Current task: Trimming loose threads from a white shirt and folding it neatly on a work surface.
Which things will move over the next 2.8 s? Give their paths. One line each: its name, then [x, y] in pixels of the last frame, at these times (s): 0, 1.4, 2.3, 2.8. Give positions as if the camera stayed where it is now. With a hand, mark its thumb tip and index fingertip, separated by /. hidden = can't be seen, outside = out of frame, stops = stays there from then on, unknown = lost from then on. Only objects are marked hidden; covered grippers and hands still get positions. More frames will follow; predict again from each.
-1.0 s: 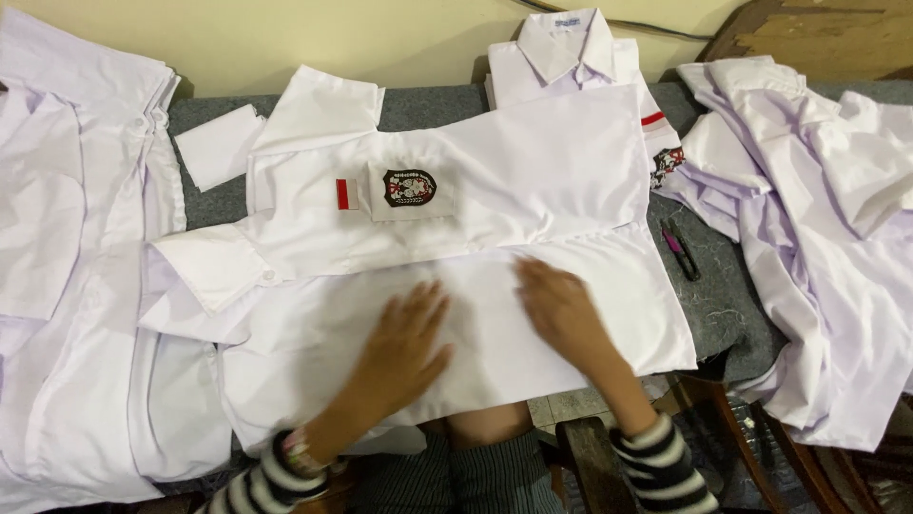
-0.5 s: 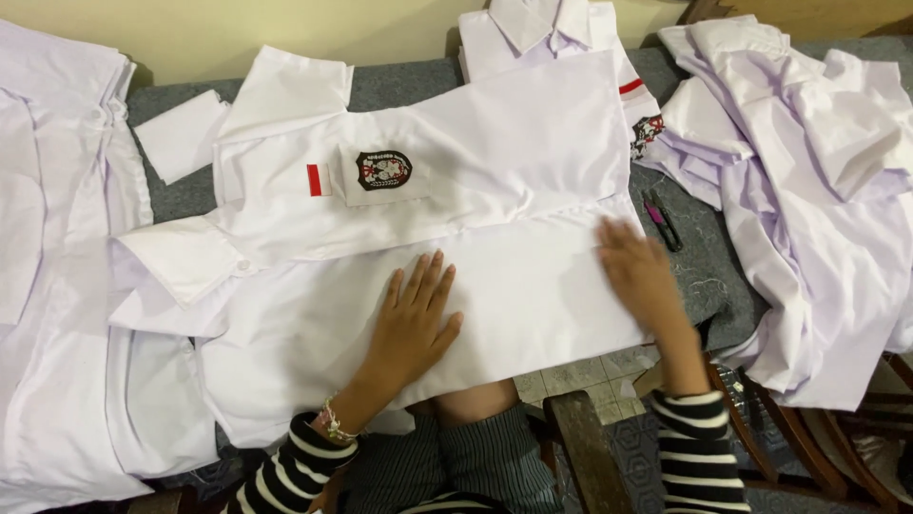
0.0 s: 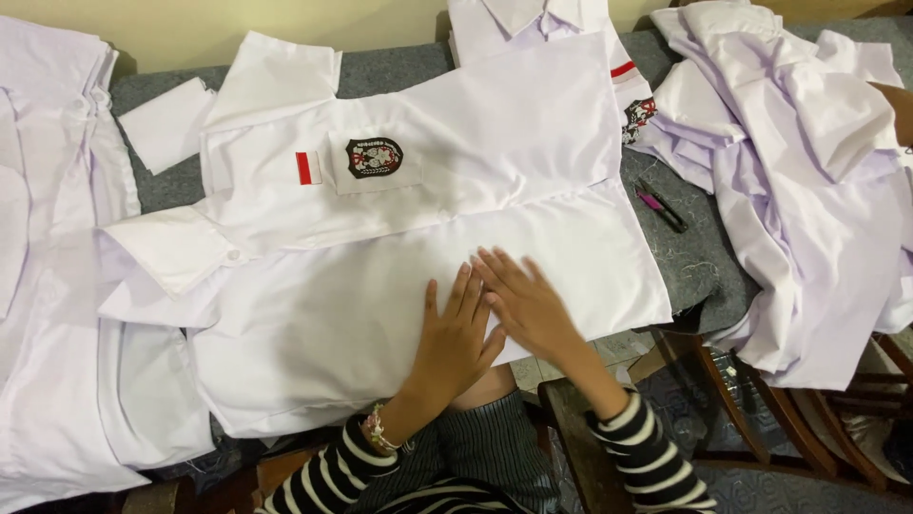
left hand: [502, 329]/[492, 283] [281, 323]/[288, 302] [321, 238]/[314, 241] [307, 225]/[309, 234]
right hand: [484, 299]/[472, 262] [455, 271]/[444, 263] [339, 230]/[338, 227] [316, 248]/[315, 236]

